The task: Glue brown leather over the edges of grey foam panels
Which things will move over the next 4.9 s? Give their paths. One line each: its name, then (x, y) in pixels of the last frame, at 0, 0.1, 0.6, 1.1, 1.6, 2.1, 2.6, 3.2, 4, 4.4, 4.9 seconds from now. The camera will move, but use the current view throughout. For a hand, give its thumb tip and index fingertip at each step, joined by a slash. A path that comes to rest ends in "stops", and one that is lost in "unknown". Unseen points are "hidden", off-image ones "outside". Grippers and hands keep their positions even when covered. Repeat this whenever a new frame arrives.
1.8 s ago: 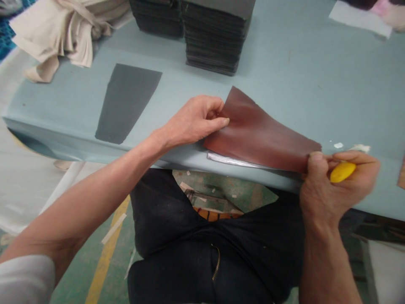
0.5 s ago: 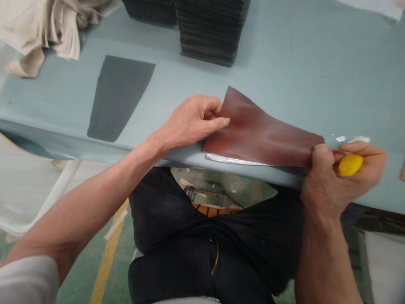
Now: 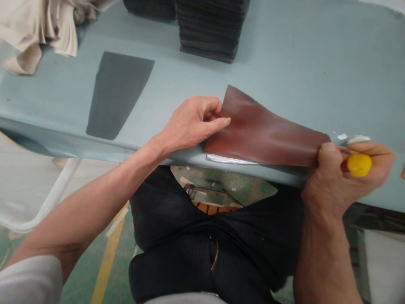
brown leather piece: (262, 135) (262, 135) (263, 136) (262, 136) (262, 136) (258, 134) (257, 134) (258, 132) (267, 126) (262, 128) (261, 126)
yellow-handled glue brush: (359, 157) (360, 157) (360, 157) (359, 157) (359, 157) (358, 156) (359, 155) (360, 153) (401, 135) (364, 137) (370, 138)
right hand: (323, 154)/(349, 151) (322, 154)/(350, 150) (322, 154)/(346, 156) (322, 154)/(346, 152) (322, 153)/(345, 151) (322, 149)/(343, 150) (325, 146)/(341, 149) (325, 145)/(340, 149) (347, 131)/(363, 132) (323, 133)/(337, 133) (330, 134)/(343, 133)

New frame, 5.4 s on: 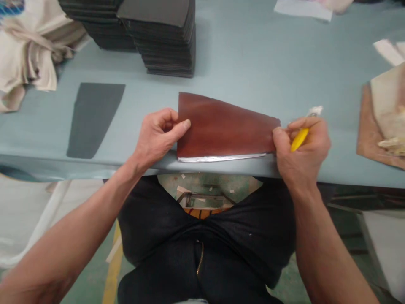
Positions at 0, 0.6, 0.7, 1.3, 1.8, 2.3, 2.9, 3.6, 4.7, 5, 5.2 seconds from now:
brown leather piece: (224, 128) (225, 134) (226, 135) (225, 134) (225, 134) (225, 135) (218, 134) stops
left hand: (196, 123)/(174, 133) (193, 128)/(172, 138) (192, 129)/(174, 139) (189, 128)/(173, 137) (191, 130)/(174, 138) (191, 130)/(173, 139) (190, 129)/(175, 138) (186, 127)/(176, 134) stops
right hand: (274, 132)/(288, 128) (272, 134)/(288, 129) (273, 135)/(288, 129) (274, 136)/(289, 130) (273, 137)/(290, 130) (273, 137)/(289, 132) (275, 132)/(285, 130) (271, 132)/(280, 129) stops

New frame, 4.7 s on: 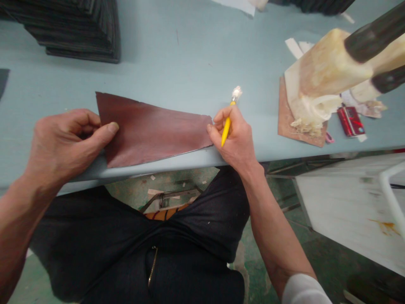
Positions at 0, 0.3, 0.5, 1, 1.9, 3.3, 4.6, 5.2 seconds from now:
right hand: (210, 128)/(214, 122) (211, 128)/(215, 123) (211, 127)/(215, 122) (210, 128)/(215, 123) (210, 130)/(213, 124) (210, 131)/(211, 126) (203, 134)/(211, 128) (205, 136)/(209, 128)

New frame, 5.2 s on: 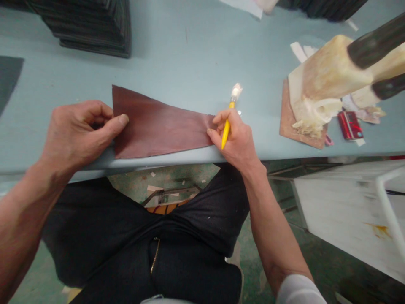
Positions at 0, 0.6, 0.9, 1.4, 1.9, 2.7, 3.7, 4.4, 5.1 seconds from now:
brown leather piece: (160, 126) (161, 126) (161, 126) (161, 126) (163, 128) (170, 132) (169, 131) (166, 129) (166, 129)
left hand: (124, 121)/(115, 129) (124, 121)/(115, 130) (125, 120)/(114, 130) (124, 121)/(114, 130) (125, 122)/(113, 132) (128, 125)/(120, 133) (129, 129)/(120, 125) (134, 141)/(136, 147) (144, 147)/(157, 147)

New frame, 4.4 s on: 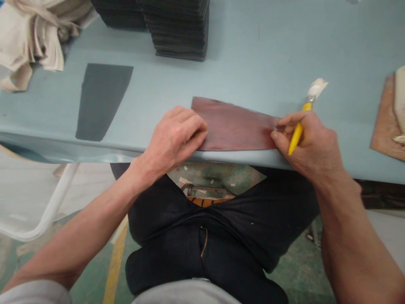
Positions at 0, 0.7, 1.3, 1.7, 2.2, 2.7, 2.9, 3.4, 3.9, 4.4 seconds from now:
yellow-handled glue brush: (305, 115) (306, 114) (305, 114) (306, 117) (321, 120) (312, 122) stops
left hand: (205, 132)/(202, 137) (210, 138)/(216, 141) (202, 145)/(210, 145) (202, 144)/(208, 142) (202, 144)/(207, 142) (211, 142)/(212, 139) (226, 146)/(225, 145) (235, 146)/(240, 144) (251, 142)/(256, 141) (244, 142)/(255, 142)
right hand: (273, 136)/(279, 125) (275, 135)/(277, 126) (274, 134)/(278, 126) (273, 134)/(279, 124) (273, 132)/(292, 115) (270, 132)/(288, 115) stops

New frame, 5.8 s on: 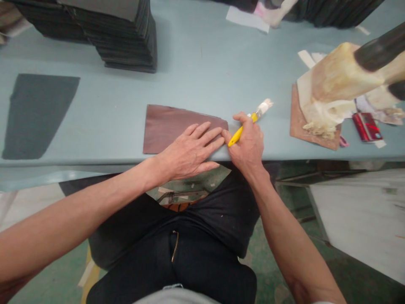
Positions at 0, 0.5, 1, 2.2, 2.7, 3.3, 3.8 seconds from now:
left hand: (217, 166)/(225, 139) (195, 172)/(205, 148) (166, 171)/(176, 150) (201, 175)/(217, 151) (205, 170)/(224, 152) (200, 175)/(220, 156) (200, 176)/(220, 157)

